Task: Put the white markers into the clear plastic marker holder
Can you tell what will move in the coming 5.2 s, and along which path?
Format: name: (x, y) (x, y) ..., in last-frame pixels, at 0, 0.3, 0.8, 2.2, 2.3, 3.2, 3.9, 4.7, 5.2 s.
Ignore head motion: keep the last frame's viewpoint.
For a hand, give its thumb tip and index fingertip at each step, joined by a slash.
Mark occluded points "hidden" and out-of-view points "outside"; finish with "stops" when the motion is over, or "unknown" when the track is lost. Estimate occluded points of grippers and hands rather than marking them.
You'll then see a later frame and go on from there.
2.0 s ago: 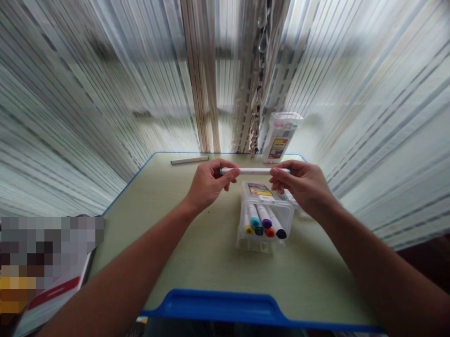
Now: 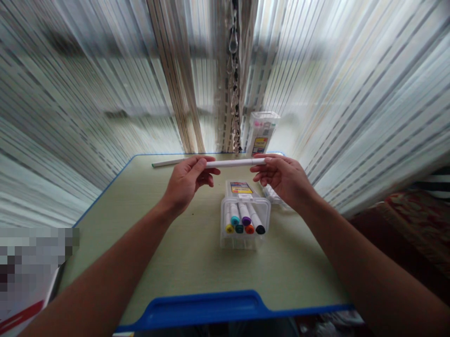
white marker with light blue ends: (236, 163) (235, 165) (236, 169) (237, 169) (236, 166) (233, 160) (237, 164) (255, 165) (239, 157)
left hand: (211, 159)/(215, 162) (222, 167)/(218, 165) (225, 172)/(219, 171) (225, 171)/(220, 170) (221, 169)/(219, 167) (209, 158)/(213, 158) (237, 171)/(231, 158) (267, 181)/(266, 160) (240, 163)/(230, 148)
right hand: (262, 161)/(255, 159) (257, 161)/(256, 162) (254, 163)/(256, 166) (254, 167)/(258, 167) (255, 164)/(257, 165) (259, 160)/(255, 161) (246, 175)/(246, 166) (250, 169)/(248, 162) (251, 170)/(250, 164)

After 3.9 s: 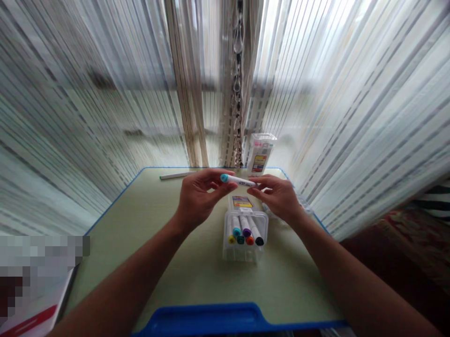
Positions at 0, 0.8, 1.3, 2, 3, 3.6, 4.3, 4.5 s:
white marker with light blue ends: (239, 181) (255, 182) (241, 175) (244, 184) (241, 187) (245, 178) (240, 182) (240, 182)
left hand: (240, 188)/(234, 176) (265, 197)/(264, 179) (243, 181)/(234, 168) (228, 189)/(228, 185) (229, 190)/(229, 186) (230, 186)/(227, 184) (227, 185)/(223, 184) (227, 184)/(222, 183)
right hand: (247, 191)/(247, 182) (251, 185)/(249, 179) (252, 186)/(251, 180) (253, 191)/(253, 179) (248, 201)/(249, 178) (266, 172)/(266, 175) (253, 185)/(256, 183) (253, 184)/(254, 182)

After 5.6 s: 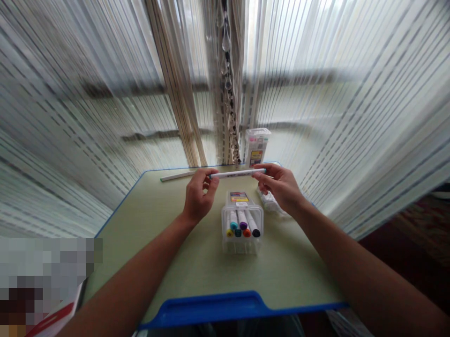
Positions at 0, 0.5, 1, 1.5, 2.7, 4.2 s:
white marker with light blue ends: (237, 173) (239, 173) (240, 173) (239, 172) (304, 213) (251, 179)
left hand: (218, 179)/(218, 174) (222, 180)/(219, 176) (223, 180)/(221, 177) (219, 178)/(217, 172) (219, 181)/(218, 174) (220, 170)/(223, 173)
right hand: (253, 175)/(254, 169) (254, 173)/(254, 168) (256, 172)/(256, 168) (255, 175)/(257, 169) (338, 241)/(346, 224) (272, 195)/(274, 182)

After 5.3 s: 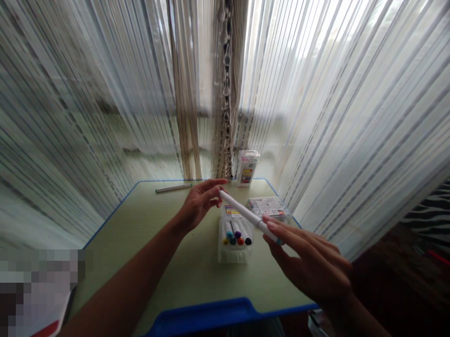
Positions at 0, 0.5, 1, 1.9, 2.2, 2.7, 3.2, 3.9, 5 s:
white marker with light blue ends: (246, 213) (251, 230) (256, 250) (247, 241) (246, 236) (243, 229) stops
white marker with green ends: (174, 188) (174, 188) (174, 188) (174, 188) (174, 188) (174, 188) (174, 188) (174, 188) (203, 197)
left hand: (222, 189)/(227, 183) (212, 191)/(214, 191) (216, 196)/(217, 194) (218, 199)/(219, 196) (218, 198)/(218, 195) (217, 198)/(218, 196) (210, 198)/(211, 197) (208, 199)/(210, 199) (195, 199)/(198, 198)

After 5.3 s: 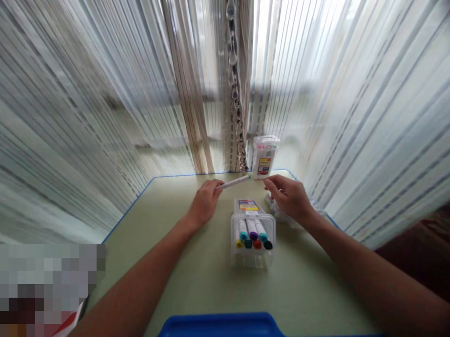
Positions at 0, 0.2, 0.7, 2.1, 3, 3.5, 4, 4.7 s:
white marker with green ends: (233, 183) (242, 178) (246, 182) stops
left hand: (221, 188)/(226, 186) (228, 185)/(231, 180) (235, 187)/(234, 179) (233, 183)/(232, 182) (221, 175)/(227, 175) (232, 182)/(232, 180) (233, 185)/(231, 181) (227, 178)/(229, 180)
right hand: (265, 181)/(263, 186) (265, 179)/(261, 173) (261, 183)/(261, 183) (261, 182)/(260, 182) (271, 175)/(263, 175) (261, 182)/(260, 179) (262, 180)/(259, 179) (265, 176)/(261, 180)

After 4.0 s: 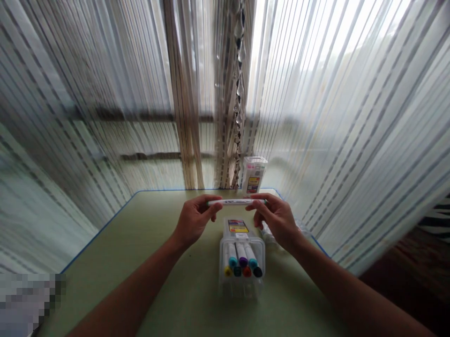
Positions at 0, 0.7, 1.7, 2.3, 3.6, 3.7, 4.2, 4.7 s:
left hand: (224, 205)/(222, 200) (219, 198)/(221, 199) (221, 201)/(223, 201) (218, 196)/(220, 199) (219, 197)/(220, 202) (218, 196)/(220, 201) (228, 208)/(222, 205) (222, 199)/(220, 206)

